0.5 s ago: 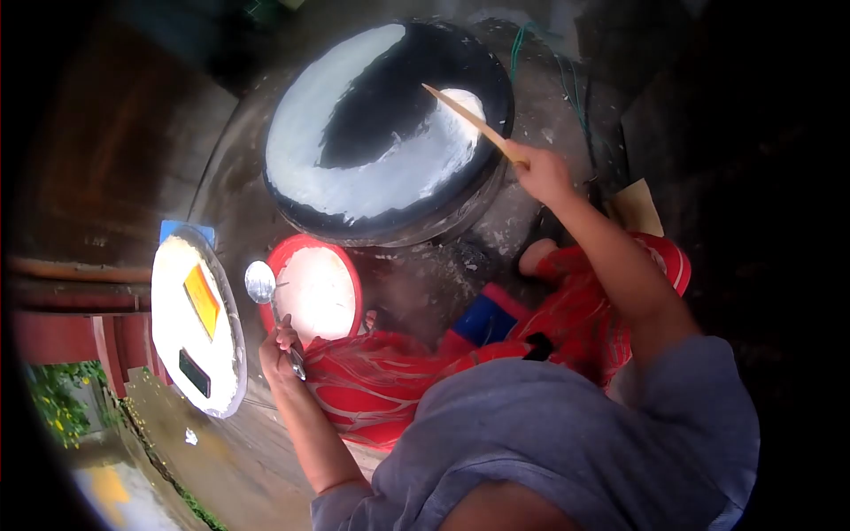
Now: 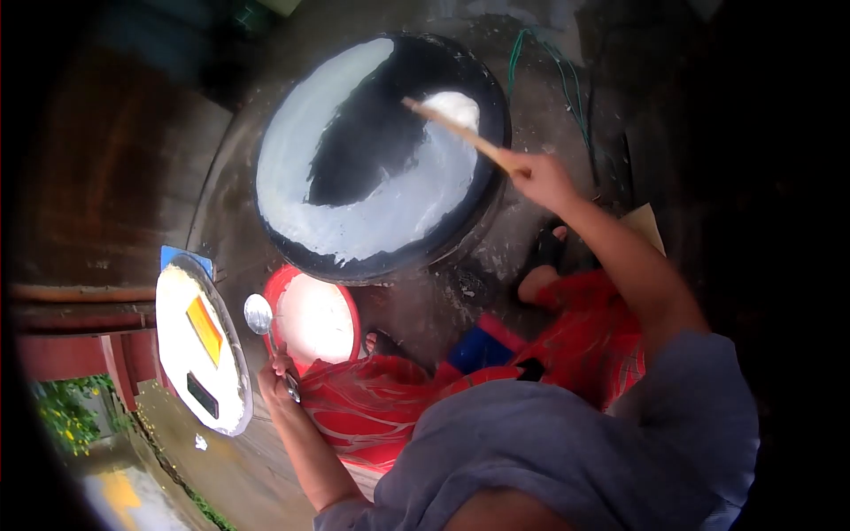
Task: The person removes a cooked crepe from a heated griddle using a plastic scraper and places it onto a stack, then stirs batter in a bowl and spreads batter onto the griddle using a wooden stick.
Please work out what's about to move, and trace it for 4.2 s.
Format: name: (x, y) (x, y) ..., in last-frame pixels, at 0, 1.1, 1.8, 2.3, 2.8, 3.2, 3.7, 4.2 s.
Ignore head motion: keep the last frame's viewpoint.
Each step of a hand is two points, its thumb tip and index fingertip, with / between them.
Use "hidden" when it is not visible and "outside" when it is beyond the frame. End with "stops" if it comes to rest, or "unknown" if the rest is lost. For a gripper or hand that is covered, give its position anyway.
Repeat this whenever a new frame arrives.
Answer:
long wooden spreading stick: (471, 138) (467, 53) (441, 55) (420, 83) (392, 125) (384, 129) (380, 146) (360, 217)
metal ladle: (272, 346) (266, 331) (266, 326) (271, 331) (270, 343) stops
right hand: (517, 172)/(501, 152) (500, 62)/(474, 51) (468, 67)/(455, 56) (445, 95)/(435, 89) (417, 134)/(408, 128) (418, 138)/(407, 135) (410, 150)/(402, 146) (390, 232)/(364, 213)

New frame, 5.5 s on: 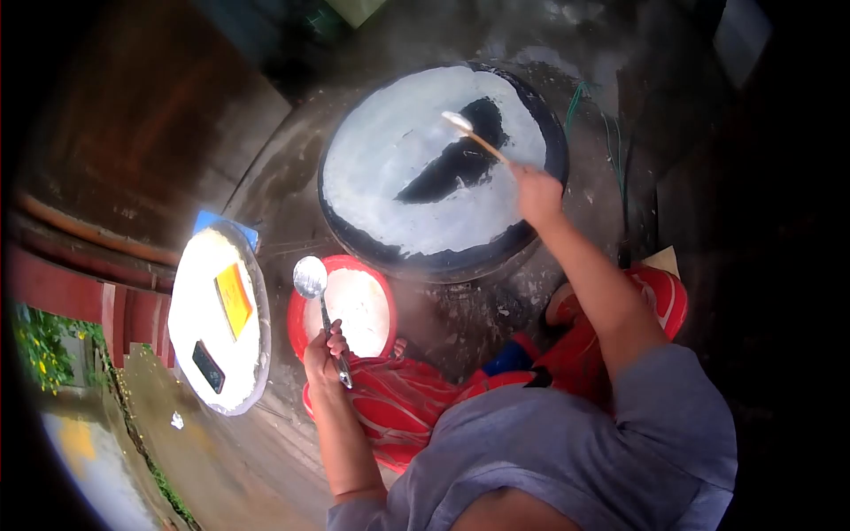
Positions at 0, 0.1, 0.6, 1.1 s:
long wooden spreading stick: (495, 153) (505, 142) (529, 148) (531, 140)
right hand: (525, 180)/(516, 167) (530, 178)/(527, 162) (550, 186)/(550, 171) (552, 153)/(546, 148)

